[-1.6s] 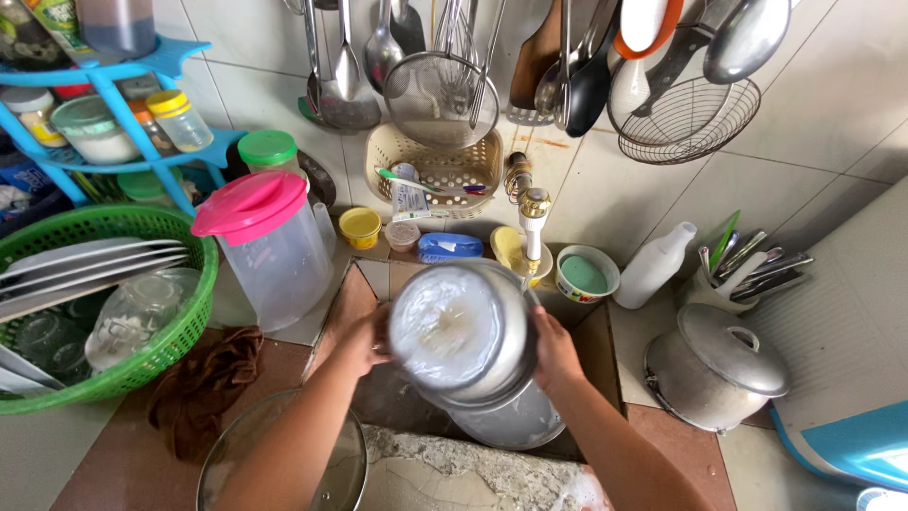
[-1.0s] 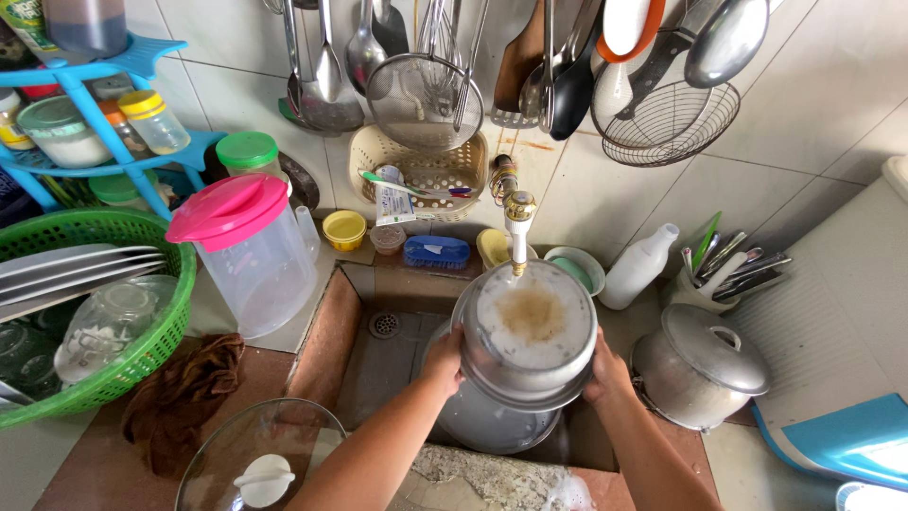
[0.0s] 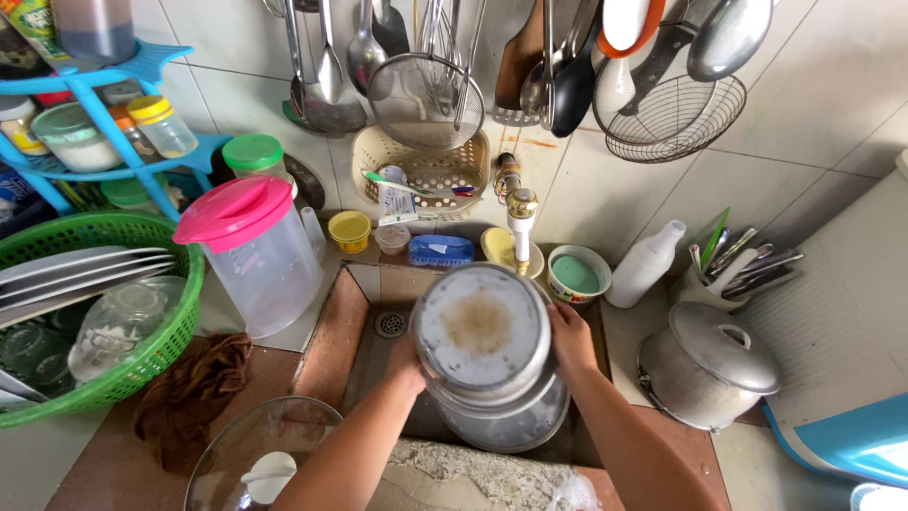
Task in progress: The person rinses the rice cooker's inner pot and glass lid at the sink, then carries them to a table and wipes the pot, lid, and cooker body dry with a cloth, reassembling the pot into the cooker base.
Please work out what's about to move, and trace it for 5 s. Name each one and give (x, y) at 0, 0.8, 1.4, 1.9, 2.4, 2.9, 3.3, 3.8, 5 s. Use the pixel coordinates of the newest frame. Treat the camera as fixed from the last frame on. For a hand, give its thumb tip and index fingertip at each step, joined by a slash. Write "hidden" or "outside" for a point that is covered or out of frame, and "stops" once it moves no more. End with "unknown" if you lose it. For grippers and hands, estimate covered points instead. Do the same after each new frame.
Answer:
metal rice cooker inner pot: (482, 335) (506, 371) (555, 376) (531, 373) (534, 371) (521, 369) (517, 359) (499, 349) (323, 280)
gold and white faucet handle: (522, 202) (522, 202) (522, 202) (522, 202) (522, 202) (654, 264) (669, 271) (380, 285) (380, 285)
left hand: (426, 328)/(439, 326) (433, 311)/(458, 313) (492, 355)/(503, 319) (468, 356)/(479, 321) (476, 356)/(479, 320) (467, 360)/(471, 327) (465, 354)/(465, 313) (457, 355)/(450, 296) (176, 344)/(195, 299)
right hand: (552, 303)/(547, 300) (596, 316)/(572, 332) (590, 317)/(582, 305) (547, 296)/(554, 285) (573, 275)/(565, 293) (630, 233)/(616, 224) (606, 254)/(625, 232) (632, 271)/(627, 249) (405, 300)/(397, 287)

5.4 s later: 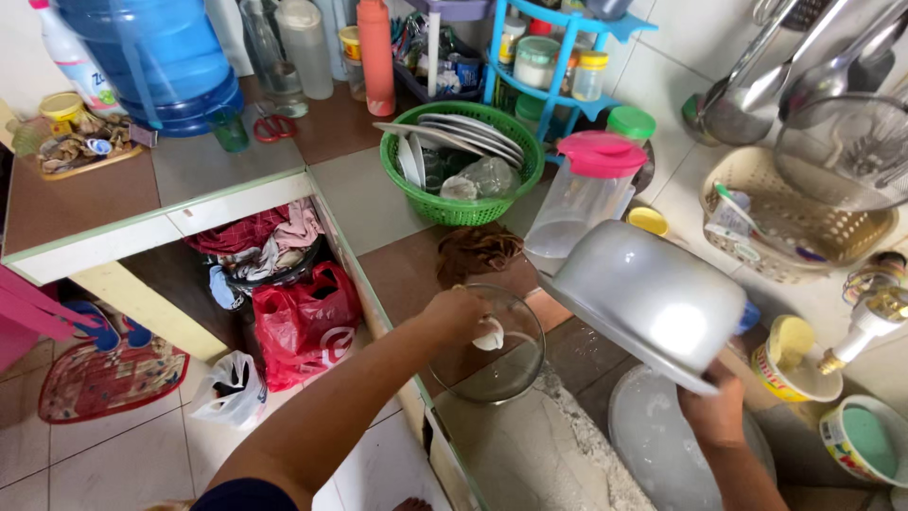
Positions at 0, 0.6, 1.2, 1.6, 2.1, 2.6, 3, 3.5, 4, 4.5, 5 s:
metal rice cooker inner pot: (645, 301) (685, 283) (697, 315) (709, 308) (607, 270) (577, 236) (498, 224) (244, 283) outside outside hidden
glass lid with white knob: (487, 342) (513, 322) (522, 299) (507, 269) (435, 258) (396, 253) (326, 248) (49, 306) outside hidden hidden
left hand: (492, 335)/(483, 321) (511, 317)/(499, 320) (505, 289)/(508, 302) (482, 262)/(482, 281) (413, 265)/(427, 271) (385, 261)/(401, 278) (327, 254)/(346, 269) (148, 296)/(160, 295) outside unknown
right hand: (678, 361)/(685, 348) (699, 353)/(704, 360) (744, 395)/(739, 390) (730, 381)/(729, 376) (640, 309)/(647, 292) (577, 254)/(582, 238) (497, 239)/(499, 225) (250, 328)/(253, 323) outside outside outside

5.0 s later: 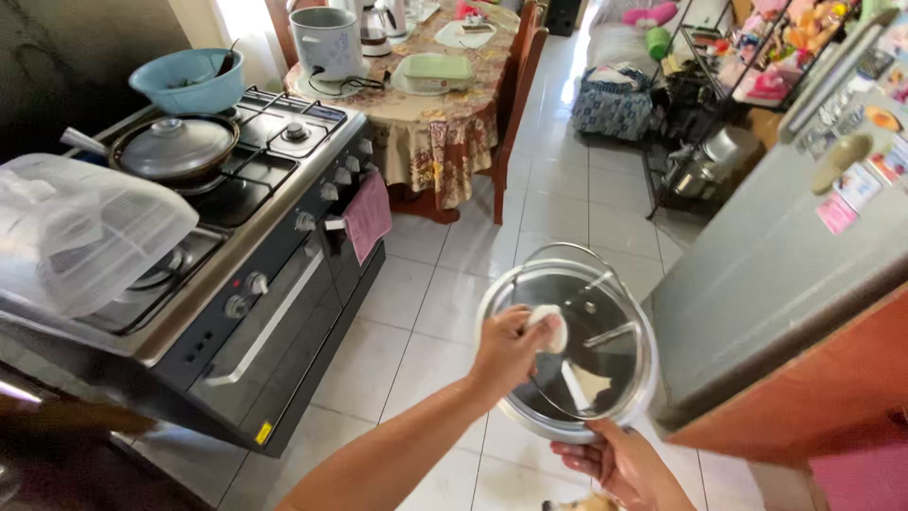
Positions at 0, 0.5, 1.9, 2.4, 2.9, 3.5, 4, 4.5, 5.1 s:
metal rice cooker inner pot: (567, 351) (505, 214) (434, 103) (418, 86) (418, 86) (418, 80) (427, 58) (445, 17) (445, 17)
glass lid with white knob: (575, 332) (498, 179) (426, 65) (413, 64) (415, 53) (417, 57) (422, 55) (427, 26) (421, 23)
green-lidded rectangular container: (436, 71) (436, 71) (436, 71) (436, 71) (453, 10) outside stops
left hand: (554, 317)/(549, 339) (479, 178)/(481, 200) (406, 76)/(414, 84) (392, 76)/(402, 81) (395, 67)/(405, 73) (399, 72)/(409, 79) (407, 63)/(413, 73) (392, 62)/(387, 66) (355, 182)/(356, 200)
right hand: (595, 419)/(571, 424) (533, 252)/(520, 265) (457, 107)/(453, 119) (463, 100)/(456, 103) (453, 88)/(456, 90) (421, 67)/(415, 73) (422, 46)/(416, 50) (425, 55)/(413, 43) (403, 70)/(393, 66)

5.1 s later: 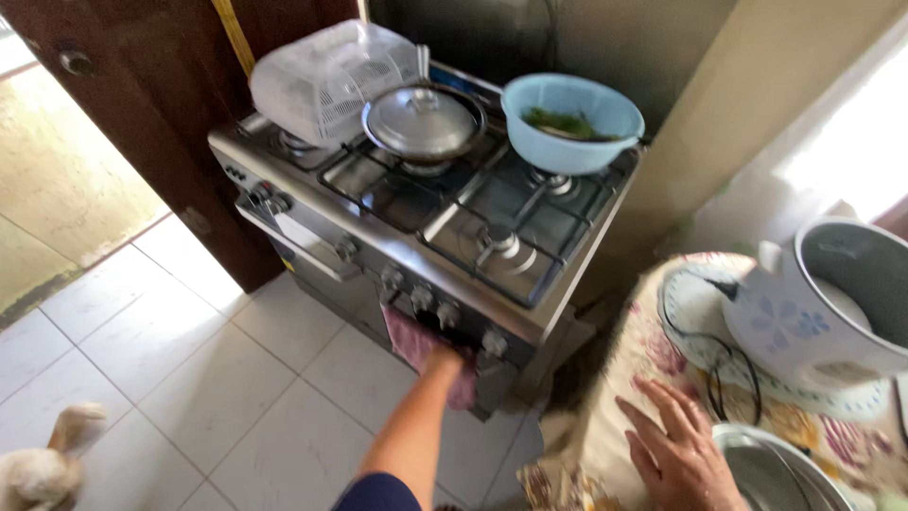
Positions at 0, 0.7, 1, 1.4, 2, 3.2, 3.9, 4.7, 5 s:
glass lid with white knob: (766, 480) (766, 480) (766, 480) outside (763, 494) (793, 508) outside outside outside
purple cloth: (423, 351) (613, 467) outside outside outside outside outside outside outside
left hand: (470, 346)/(454, 350) outside (678, 472)/(674, 465) (681, 485)/(669, 480) (681, 463)/(685, 459) (766, 430)/(799, 453) outside (805, 502)/(814, 502) (856, 503)/outside
right hand: (633, 438)/(623, 404) (655, 457)/(610, 446) outside outside outside/(796, 494) outside outside/(874, 457) outside outside

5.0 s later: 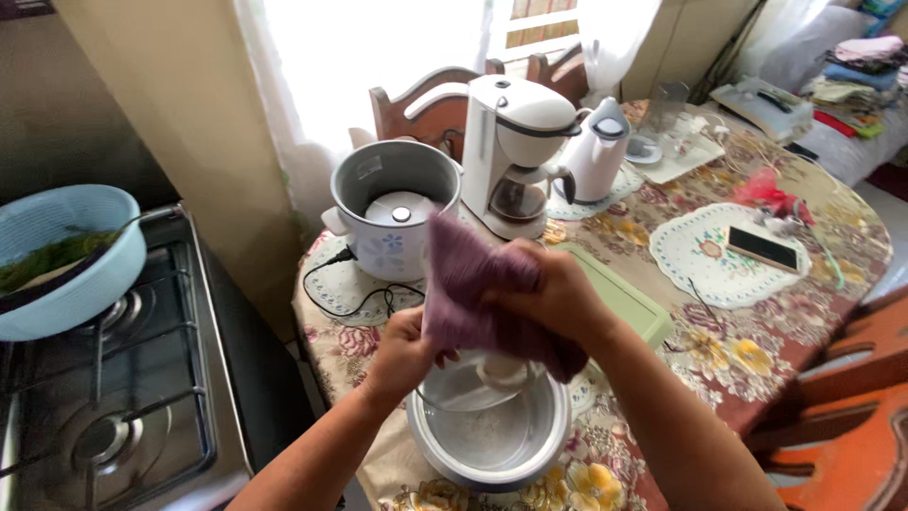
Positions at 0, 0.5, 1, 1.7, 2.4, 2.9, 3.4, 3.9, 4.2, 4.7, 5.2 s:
glass lid with white knob: (480, 363) (472, 268) (469, 306) (489, 316) (502, 322) (510, 340) (497, 325) (479, 321) (473, 295) (486, 303) (464, 290)
purple cloth: (482, 298) (532, 308) (486, 355) (522, 297) (447, 321) (439, 306) (501, 273) (525, 277) (470, 324) (457, 304) (484, 323)
left hand: (457, 325)/(464, 334) (400, 266)/(425, 268) (409, 283)/(459, 299) (444, 321)/(446, 289) (482, 370)/(487, 327) (479, 384)/(485, 328) (461, 340)/(457, 303) (433, 330)/(436, 293) (417, 320)/(423, 282) (424, 310)/(443, 287) (380, 258)/(410, 245)
right hand: (490, 298)/(495, 262) (554, 296)/(527, 289) (506, 376)/(513, 354) (504, 307)/(512, 265) (458, 361)/(437, 338) (449, 338)/(428, 317) (489, 289)/(501, 253) (512, 271)/(524, 235) (466, 361)/(453, 326) (452, 334)/(441, 309) (490, 358)/(485, 344)

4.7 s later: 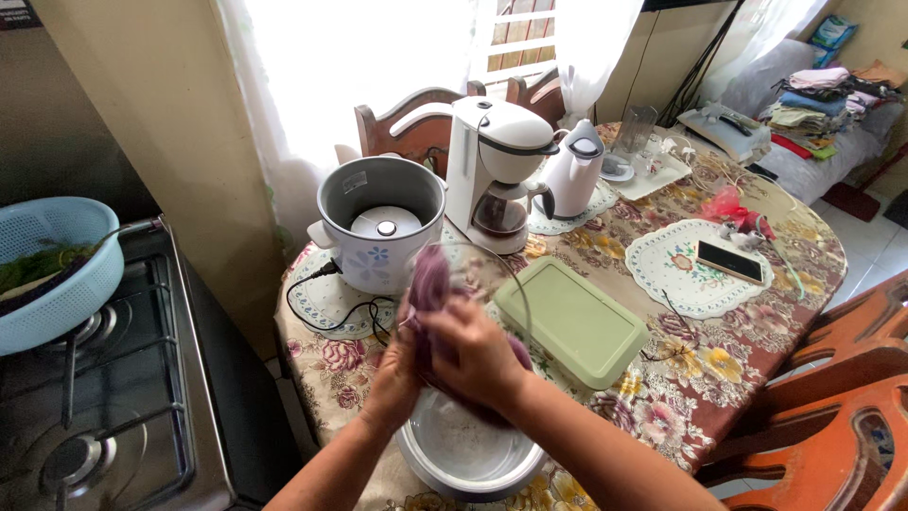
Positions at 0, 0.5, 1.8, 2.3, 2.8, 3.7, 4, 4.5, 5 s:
glass lid with white knob: (465, 312) (444, 299) (482, 360) (481, 311) (487, 376) (474, 297) (456, 282) (464, 313) (474, 319)
purple cloth: (437, 312) (464, 330) (477, 275) (546, 303) (516, 336) (547, 274) (508, 326) (553, 275) (520, 271)
left hand: (405, 319)/(423, 298) (361, 269)/(391, 257) (480, 336)/(481, 309) (455, 319)/(461, 296) (494, 358)/(497, 350) (393, 268)/(430, 278) (387, 273)/(423, 274) (403, 265)/(430, 285) (401, 276)/(432, 295)
right hand: (433, 342)/(421, 318) (469, 365)/(464, 350) (476, 301)/(458, 293) (560, 264)/(553, 245) (509, 336)/(486, 300) (538, 263)/(543, 235) (496, 320)/(500, 308) (540, 285)/(532, 264) (519, 298)/(500, 292)

